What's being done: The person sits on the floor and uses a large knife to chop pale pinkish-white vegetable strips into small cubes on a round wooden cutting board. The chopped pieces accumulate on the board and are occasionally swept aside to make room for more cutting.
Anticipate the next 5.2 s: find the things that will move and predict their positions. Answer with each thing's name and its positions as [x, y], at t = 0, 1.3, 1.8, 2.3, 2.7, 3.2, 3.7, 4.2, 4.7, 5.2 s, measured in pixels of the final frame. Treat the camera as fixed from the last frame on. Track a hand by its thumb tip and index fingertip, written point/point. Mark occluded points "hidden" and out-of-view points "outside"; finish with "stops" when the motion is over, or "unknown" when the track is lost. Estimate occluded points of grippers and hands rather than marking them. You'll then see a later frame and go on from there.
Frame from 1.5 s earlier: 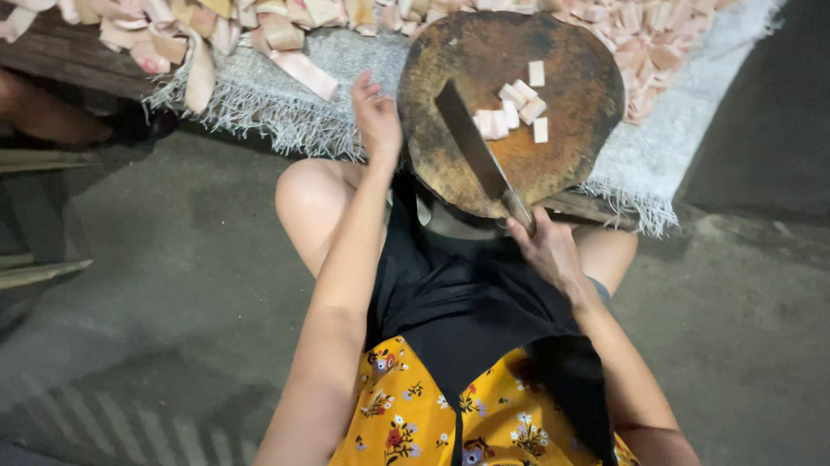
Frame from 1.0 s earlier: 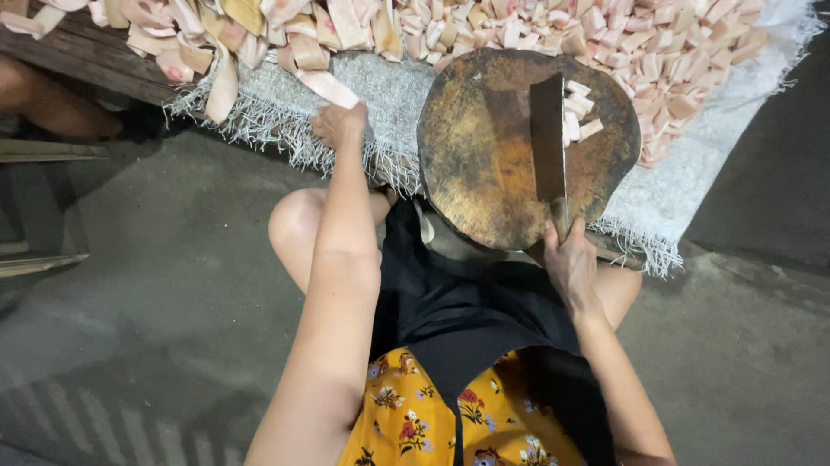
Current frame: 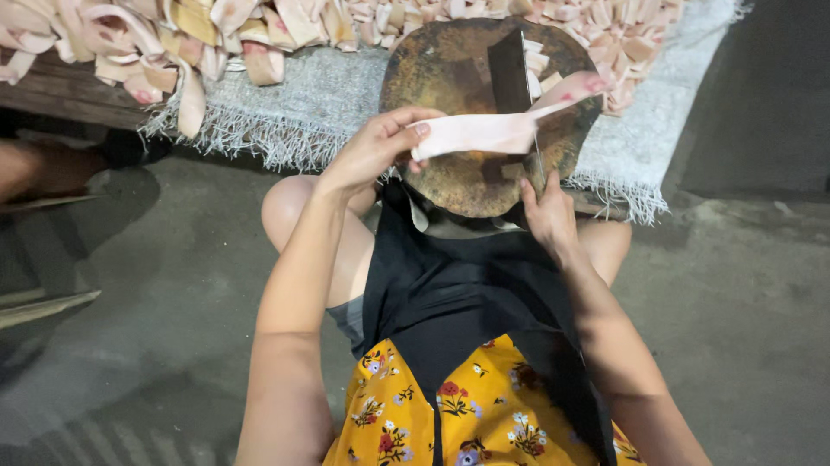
large cleaver: [515, 93] [519, 103] [519, 109] [513, 89] [524, 86] [491, 114] [478, 114] [510, 86] [497, 95] [507, 117]
long pale pink strip: [499, 131] [450, 139] [452, 135] [450, 138] [449, 139] [407, 127] [402, 127] [400, 126] [403, 120] [409, 128]
left hand: [420, 132]/[436, 125] [458, 133]/[481, 112] [450, 142]/[445, 133] [443, 138]/[439, 134] [445, 137]/[443, 132] [448, 140]/[445, 136] [453, 141]/[447, 136] [452, 140]/[450, 135] [383, 102]/[382, 95] [396, 131]/[397, 126]
right hand: [524, 181]/[546, 174] [527, 177]/[544, 176] [534, 179]/[548, 183] [520, 172]/[542, 165] [535, 171]/[550, 166] [509, 184]/[526, 184] [497, 184]/[519, 176] [506, 182]/[525, 175] [508, 187]/[519, 188] [519, 191]/[537, 194]

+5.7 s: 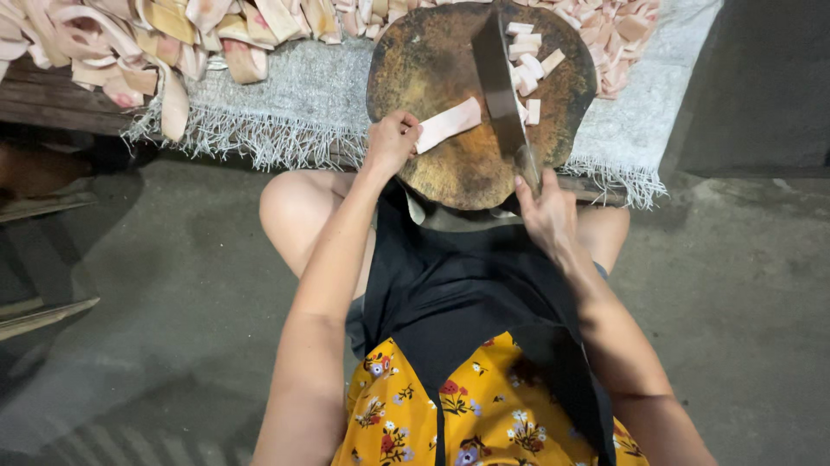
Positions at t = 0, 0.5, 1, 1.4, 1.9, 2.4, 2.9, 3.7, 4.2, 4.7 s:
large cleaver: [501, 93] [474, 94] [477, 77] [510, 64] [478, 94] [455, 108] [456, 88] [592, 89] [574, 21] [572, 5]
bunch of chopped pale cubes: [530, 67] [530, 67] [530, 67] [530, 67] [530, 67] [530, 67] [530, 67] [524, 77] outside hidden
left hand: [417, 127]/[413, 125] [417, 127]/[414, 127] [423, 130]/[419, 129] [427, 128]/[423, 126] [429, 127]/[426, 125] [430, 127]/[428, 125] [422, 123]/[423, 123] [499, 141]/[470, 103] outside outside
right hand: [518, 177]/[536, 177] [494, 168]/[515, 166] [494, 167]/[516, 161] [518, 159]/[533, 155] [500, 172]/[519, 176] [480, 182]/[497, 181] [478, 180]/[498, 168] [573, 177]/[592, 184] [563, 112]/[580, 118] [566, 107]/[586, 105]

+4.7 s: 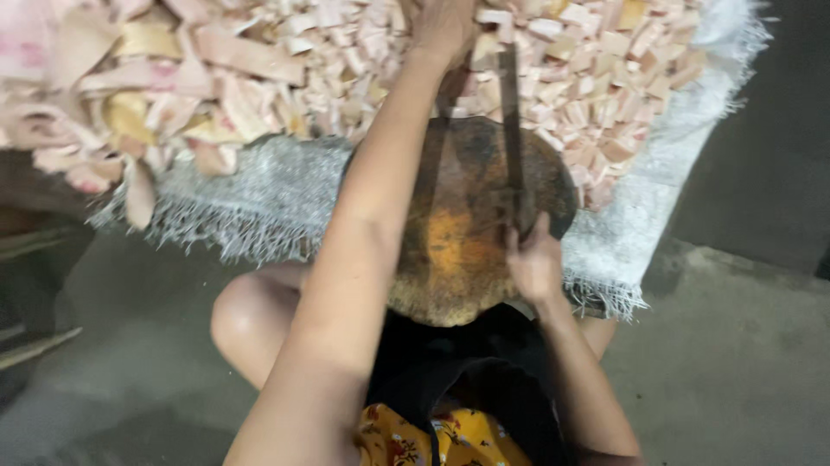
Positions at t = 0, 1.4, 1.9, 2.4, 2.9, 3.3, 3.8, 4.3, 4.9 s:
large cleaver: [514, 132] [509, 202] [522, 195] [513, 187] [531, 202] [534, 198] [516, 196] [530, 227] [532, 225]
handful of pink and cream strips: hidden [65, 103] [134, 114] [232, 116] [250, 181] [250, 181] [250, 181] [250, 181] hidden
handful of cream curled strips: hidden hidden hidden hidden [160, 95] [174, 107] [287, 158] [290, 184] [290, 184]
left hand: [468, 14]/outside [121, 87]/[56, 36] [156, 89]/[106, 55] [276, 127]/[246, 95] [171, 58]/[142, 63] [222, 101]/[197, 71] [329, 165]/[306, 121] [245, 123]/[240, 107] [422, 212]/[440, 183]
right hand: [511, 226]/[531, 221] [509, 285]/[535, 278] [513, 280]/[532, 286] [510, 275]/[532, 276] [518, 289]/[547, 286] [520, 286]/[549, 284] [513, 272]/[534, 263] [528, 306]/[554, 308] [531, 304]/[555, 298]

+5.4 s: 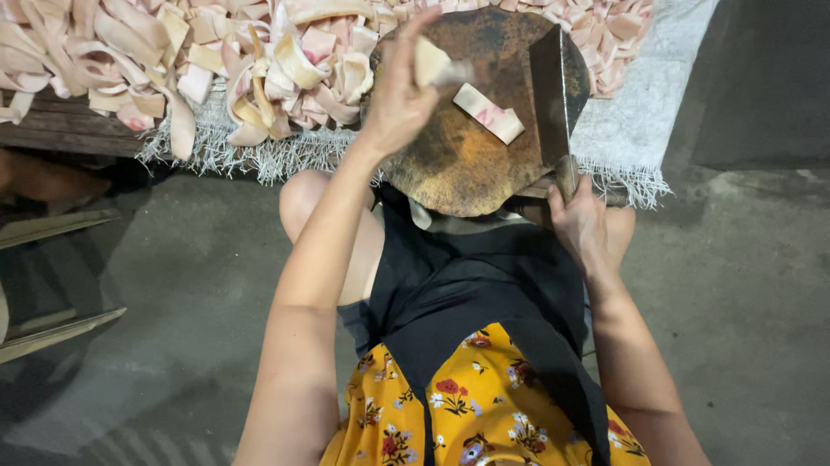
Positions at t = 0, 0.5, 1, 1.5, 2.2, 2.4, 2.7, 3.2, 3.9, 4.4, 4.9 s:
large cleaver: [551, 106] [549, 107] [580, 110] [529, 90] [538, 76] [563, 64] [500, 85] [488, 92] [480, 101] [469, 93] [505, 74]
yellowish strip with red mark: [489, 113] [492, 120] [530, 125] [475, 113] [459, 121] [462, 121] [458, 117] [462, 120] [457, 130] [463, 127] [456, 128]
cream-yellow strip: [432, 62] [371, 76] stops
left hand: [429, 88]/[434, 18] [457, 126]/[489, 100] [504, 126]/[494, 126] [426, 123]/[422, 119] [423, 127]/[419, 122] [427, 127]/[421, 125] [427, 126]/[422, 122] [435, 127]/[431, 121] [438, 125]/[436, 122] [444, 128]/[439, 123] [439, 122]/[439, 110]
right hand: [553, 187]/[573, 184] [549, 185]/[572, 180] [564, 185]/[572, 189] [538, 173]/[557, 168] [545, 154]/[563, 158] [548, 152]/[566, 147] [517, 163]/[537, 162] [501, 167]/[523, 167] [499, 175]/[519, 176] [490, 176]/[510, 164] [506, 171]/[525, 159]

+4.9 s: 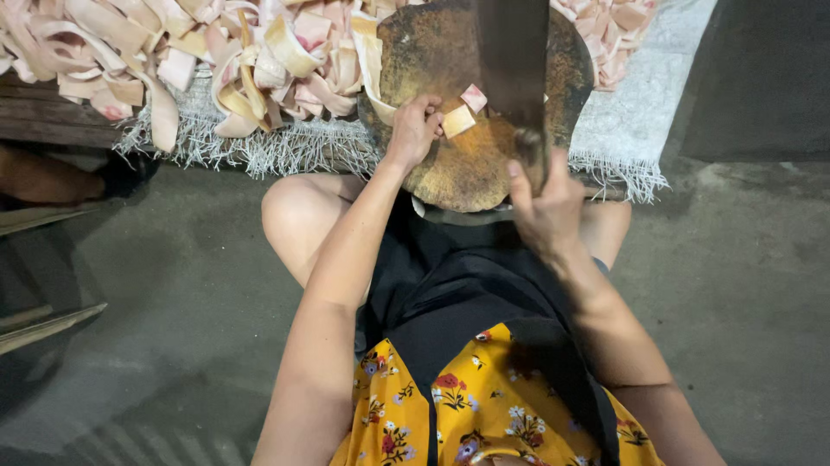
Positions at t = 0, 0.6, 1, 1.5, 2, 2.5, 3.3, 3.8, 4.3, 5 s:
large cleaver: [515, 67] [485, 85] [497, 116] [521, 111] [527, 63] [539, 59] [498, 69] [545, 54] [487, 74] [500, 70]
cream-yellow strip: [370, 70] [370, 70] [385, 61] [447, 116] [448, 120] [442, 121] [445, 127] [446, 123] [446, 125] [455, 121]
left hand: [440, 115]/[440, 102] [408, 105]/[395, 98] [387, 63]/[381, 37] [422, 132]/[414, 108] [408, 132]/[402, 126] [409, 131]/[405, 127] [421, 132]/[416, 129] [426, 126]/[422, 121] [430, 123]/[426, 119] [434, 118]/[434, 112]
right hand: [515, 170]/[534, 156] [506, 182]/[519, 181] [520, 193]/[539, 194] [532, 188]/[550, 186] [525, 153]/[545, 147] [535, 154]/[553, 151] [497, 158]/[518, 152] [533, 157]/[546, 152] [512, 162]/[526, 162] [515, 162]/[530, 153]

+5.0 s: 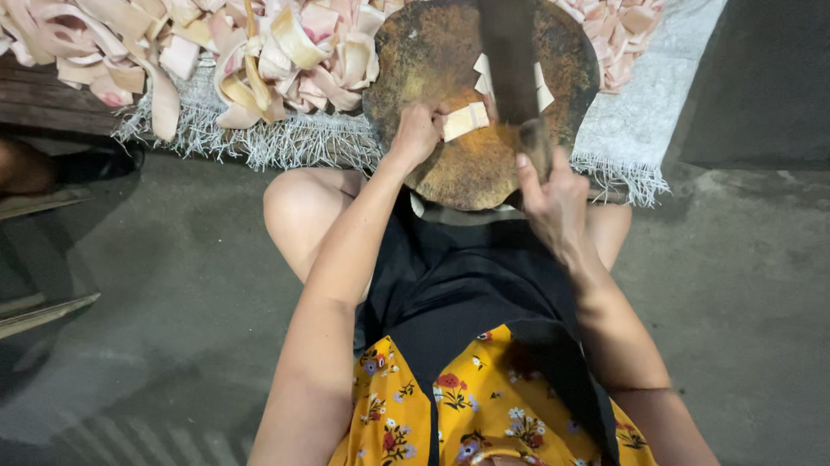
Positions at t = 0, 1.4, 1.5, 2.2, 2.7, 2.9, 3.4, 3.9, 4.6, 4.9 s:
large cleaver: [512, 71] [528, 105] [531, 101] [523, 100] [470, 84] [481, 91] [467, 95] [487, 76] [453, 129] [484, 134]
short white curled strip: hidden [345, 52] [340, 48] [457, 120] [458, 120] [449, 124] [460, 122] [458, 123] [479, 112] [486, 104]
left hand: [442, 117]/[443, 112] [352, 58]/[342, 56] [349, 47]/[341, 39] [421, 132]/[412, 122] [428, 129]/[422, 121] [427, 127]/[424, 123] [434, 125]/[433, 122] [440, 128]/[436, 123] [362, 86]/[349, 70] [353, 71]/[347, 56]
right hand: [524, 164]/[539, 155] [540, 185]/[557, 184] [540, 184]/[558, 182] [532, 179]/[548, 179] [495, 167]/[520, 159] [504, 168]/[522, 167] [487, 170]/[509, 169] [492, 169]/[514, 155] [492, 213]/[510, 205] [515, 207]/[534, 205]

